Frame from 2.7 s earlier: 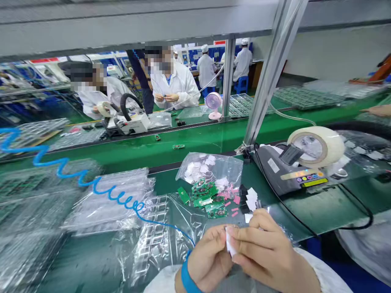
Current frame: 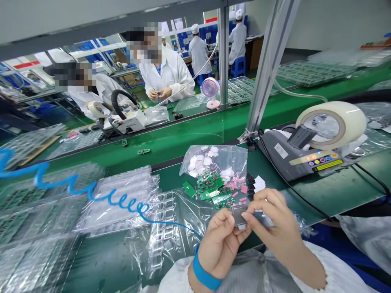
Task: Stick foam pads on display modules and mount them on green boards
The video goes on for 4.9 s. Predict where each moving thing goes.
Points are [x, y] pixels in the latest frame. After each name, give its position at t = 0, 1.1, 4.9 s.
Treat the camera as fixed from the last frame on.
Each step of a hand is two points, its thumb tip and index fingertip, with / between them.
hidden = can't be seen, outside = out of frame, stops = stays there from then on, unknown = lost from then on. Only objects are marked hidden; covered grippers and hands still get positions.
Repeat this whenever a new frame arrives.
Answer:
display module with white backing: [239, 216] [209, 219] hidden
green circuit board: hidden [238, 209] [129, 162]
left hand: [234, 215]/[234, 221] [210, 228]/[209, 213] unknown
right hand: [246, 210]/[250, 215] [237, 218]/[235, 211] [233, 234]/[232, 239]

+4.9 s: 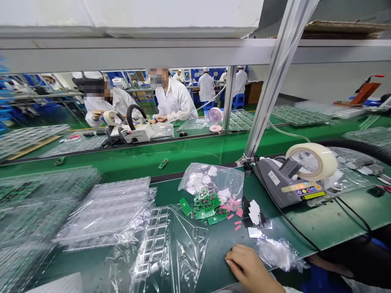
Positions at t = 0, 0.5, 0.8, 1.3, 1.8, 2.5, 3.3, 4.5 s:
clear plastic display frame: hidden hidden hidden hidden [172, 267] [239, 247] [311, 232] hidden
dark LCD glass panel: hidden hidden hidden hidden hidden hidden [334, 245] [280, 239]
right hand: [228, 259]/[226, 265] [229, 260]/[227, 265] [230, 264]/[227, 269] [194, 292]/[185, 291] [195, 283]/[184, 268] [265, 232]/[259, 223] [334, 240]/[318, 230] [281, 244]/[277, 237]

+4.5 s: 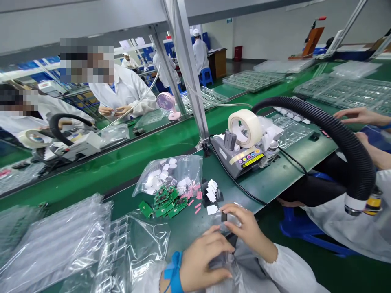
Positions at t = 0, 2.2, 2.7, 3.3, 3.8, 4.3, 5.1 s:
clear plastic display frame: hidden hidden hidden outside outside outside [132, 270]
dark LCD glass panel: [225, 216] hidden hidden [118, 274] [138, 264] [146, 261] [149, 245]

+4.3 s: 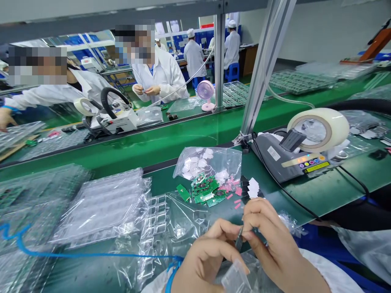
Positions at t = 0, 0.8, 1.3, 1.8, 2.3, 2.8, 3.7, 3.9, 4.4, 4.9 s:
clear plastic display frame: [235, 279] [231, 244] [229, 242] [226, 253] [257, 283] [255, 279] [254, 275] [253, 275] [249, 271] [253, 273]
dark LCD glass panel: [239, 239] [243, 224] [257, 229] [248, 234] [256, 240] [253, 233] [251, 233] stops
left hand: outside/[247, 275] [220, 241]/[239, 239] [222, 242]/[242, 237] [215, 254]/[242, 252] outside/[276, 280] outside/[273, 276] outside/[268, 267] outside/[267, 266] outside/[263, 261] outside/[267, 264]
right hand: [246, 230]/[247, 241] [254, 245]/[248, 213] [261, 249]/[251, 220] [269, 250]/[251, 219] [260, 226]/[264, 236] [256, 225]/[262, 237] [256, 224]/[259, 236] [254, 225]/[257, 236] [252, 225]/[255, 236] [253, 222]/[255, 231]

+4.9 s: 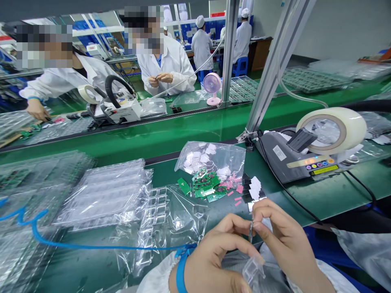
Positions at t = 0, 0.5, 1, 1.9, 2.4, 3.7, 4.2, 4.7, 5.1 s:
clear plastic display frame: [254, 273] [251, 269] [223, 224] [227, 236] [235, 230] [213, 222] [229, 232] [235, 240] [237, 245]
dark LCD glass panel: [251, 231] [248, 230] [240, 217] [250, 217] [243, 229] [213, 222] [229, 232] [236, 241] [237, 246]
pink foam strip: hidden hidden hidden hidden [239, 202] [239, 202] [239, 220] [236, 228] [235, 235]
left hand: outside/[270, 265] outside/[266, 260] [220, 231]/[236, 225] [224, 240]/[238, 231] [241, 242]/[231, 217] [205, 221]/[218, 210] [224, 228]/[239, 220] [233, 237]/[246, 245] [233, 242]/[247, 237]
right hand: [255, 221]/[256, 230] [253, 219]/[254, 231] [274, 228]/[274, 239] [257, 222]/[247, 210] [251, 246]/[251, 224] [246, 203]/[243, 203] [240, 213]/[242, 222] [236, 224]/[239, 236] [258, 204]/[258, 207]

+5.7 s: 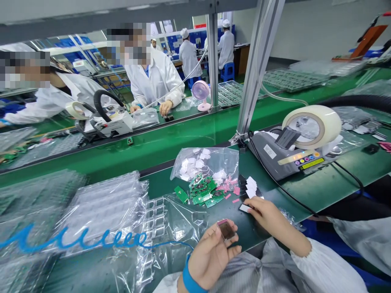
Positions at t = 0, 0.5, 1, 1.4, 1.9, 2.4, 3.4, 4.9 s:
clear plastic display frame: [227, 230] [230, 242] [233, 233] [232, 226] [227, 233] [228, 240] [234, 248] [234, 235]
dark LCD glass panel: [227, 231] [230, 243] [233, 234] [232, 227] [227, 234] [228, 240] [235, 252] hidden
pink foam strip: [223, 222] [226, 231] [228, 225] [228, 219] [223, 223] [224, 227] [228, 231] hidden
white backing pad: [246, 208] [244, 232] [235, 216] [236, 217] [240, 223] [243, 231] [235, 238] [233, 228]
left hand: [220, 227]/[230, 224] [223, 241]/[235, 233] [231, 233]/[237, 224] [228, 225]/[234, 219] [220, 231]/[234, 224] [220, 237]/[233, 230] [225, 229]/[250, 255] [230, 228]/[239, 233]
right hand: [249, 207]/[244, 209] [240, 224]/[234, 219] [241, 219]/[229, 211] [239, 217]/[234, 219] [266, 213]/[264, 209] [251, 230]/[233, 226] [245, 244]/[234, 244] [239, 240]/[238, 246]

